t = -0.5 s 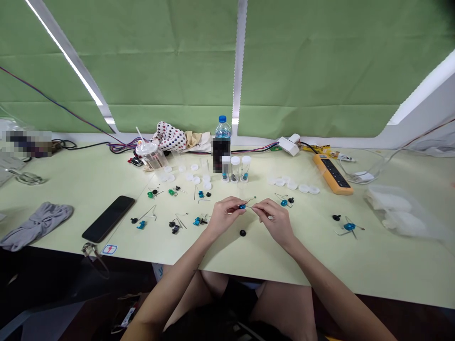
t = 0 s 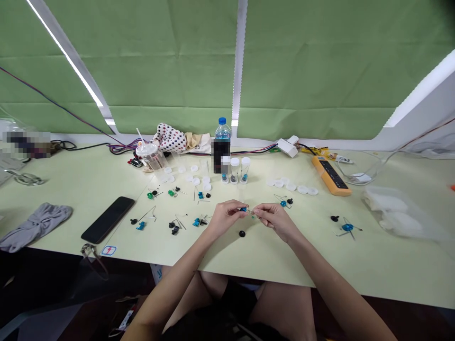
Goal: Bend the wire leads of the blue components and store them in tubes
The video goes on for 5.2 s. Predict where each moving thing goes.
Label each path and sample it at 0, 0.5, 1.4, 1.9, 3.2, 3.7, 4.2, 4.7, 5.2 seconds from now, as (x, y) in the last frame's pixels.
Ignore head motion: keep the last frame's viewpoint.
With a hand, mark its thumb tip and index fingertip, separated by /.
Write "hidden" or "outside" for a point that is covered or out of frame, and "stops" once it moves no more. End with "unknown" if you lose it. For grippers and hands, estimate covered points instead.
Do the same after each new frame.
blue component with wire leads: (243, 209) (241, 213) (239, 213) stops
left hand: (247, 214)/(249, 208) (247, 213)/(247, 217) (245, 211)/(245, 216) (245, 212)/(245, 215) (245, 212)/(244, 215) (243, 210)/(243, 213) (246, 214)/(245, 218) (245, 214)/(244, 218) (243, 211)/(243, 214)
right hand: (255, 210)/(253, 215) (256, 210)/(253, 213) (255, 213)/(251, 208) (259, 217)/(251, 214) (259, 217)/(253, 212) (257, 215)/(250, 208) (256, 215)/(254, 214) (263, 219)/(254, 217) (257, 220)/(248, 213)

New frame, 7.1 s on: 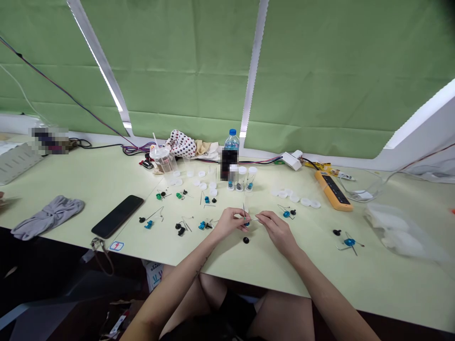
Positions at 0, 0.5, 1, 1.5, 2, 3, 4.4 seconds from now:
blue component with wire leads: (246, 223) (248, 218) (246, 215) (250, 219) (250, 217) (236, 202) (239, 206)
thin metal pin: (255, 220) (258, 217) (256, 219) (259, 220) (259, 221) (260, 230) (256, 235)
left hand: (252, 218)/(250, 222) (251, 222)/(252, 217) (250, 221)/(249, 215) (253, 224)/(250, 220) (254, 223)/(249, 219) (237, 203)/(238, 195) (237, 204)/(238, 201)
right hand: (264, 223)/(255, 218) (263, 221)/(258, 217) (261, 226)/(254, 218) (265, 217)/(259, 210) (267, 217)/(262, 218) (261, 222)/(254, 222) (257, 224)/(255, 229)

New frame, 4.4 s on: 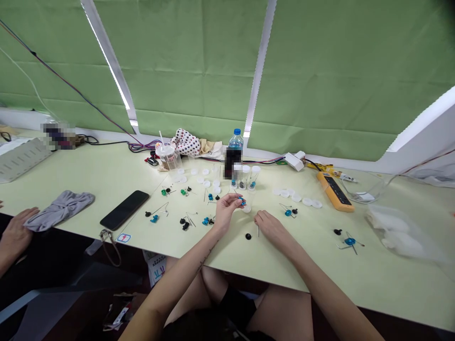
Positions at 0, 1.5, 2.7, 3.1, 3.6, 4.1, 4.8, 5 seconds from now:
blue component with wire leads: (242, 202) (244, 201) (252, 208) (249, 209) stops
black round cap piece: (248, 236) (250, 230) (257, 212) (255, 212) stops
thin metal pin: (258, 231) (255, 225) (271, 218) (267, 221) (268, 223) hidden hidden hidden
left hand: (241, 200)/(242, 197) (243, 202)/(241, 199) (252, 209)/(251, 207) (254, 213)/(249, 209) (253, 216)/(248, 210) stops
right hand: (259, 221)/(257, 225) (250, 228)/(254, 231) (262, 218)/(260, 215) (261, 219)/(257, 216) (260, 219)/(256, 218) (262, 221)/(255, 217) (264, 223)/(256, 221) (261, 225)/(253, 219)

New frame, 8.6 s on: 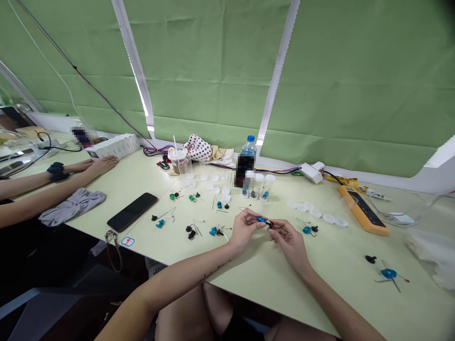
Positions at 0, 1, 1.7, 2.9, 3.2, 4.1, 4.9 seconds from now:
right hand: (272, 231)/(271, 224) (274, 229)/(273, 226) (272, 229)/(269, 229) (270, 230)/(270, 223) (272, 229)/(270, 231) (271, 228)/(268, 227) (272, 230)/(269, 233)

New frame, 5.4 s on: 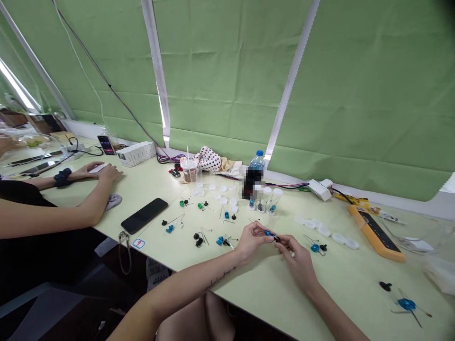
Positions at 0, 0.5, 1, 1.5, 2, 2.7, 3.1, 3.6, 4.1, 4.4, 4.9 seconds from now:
right hand: (278, 244)/(276, 240) (279, 244)/(277, 242) (277, 244)/(278, 239) (280, 244)/(276, 242) (278, 244)/(277, 239) (279, 243)/(278, 241) (277, 243)/(279, 237) (278, 243)/(277, 237) (280, 243)/(277, 241) (278, 243)/(278, 239) (282, 242)/(277, 252)

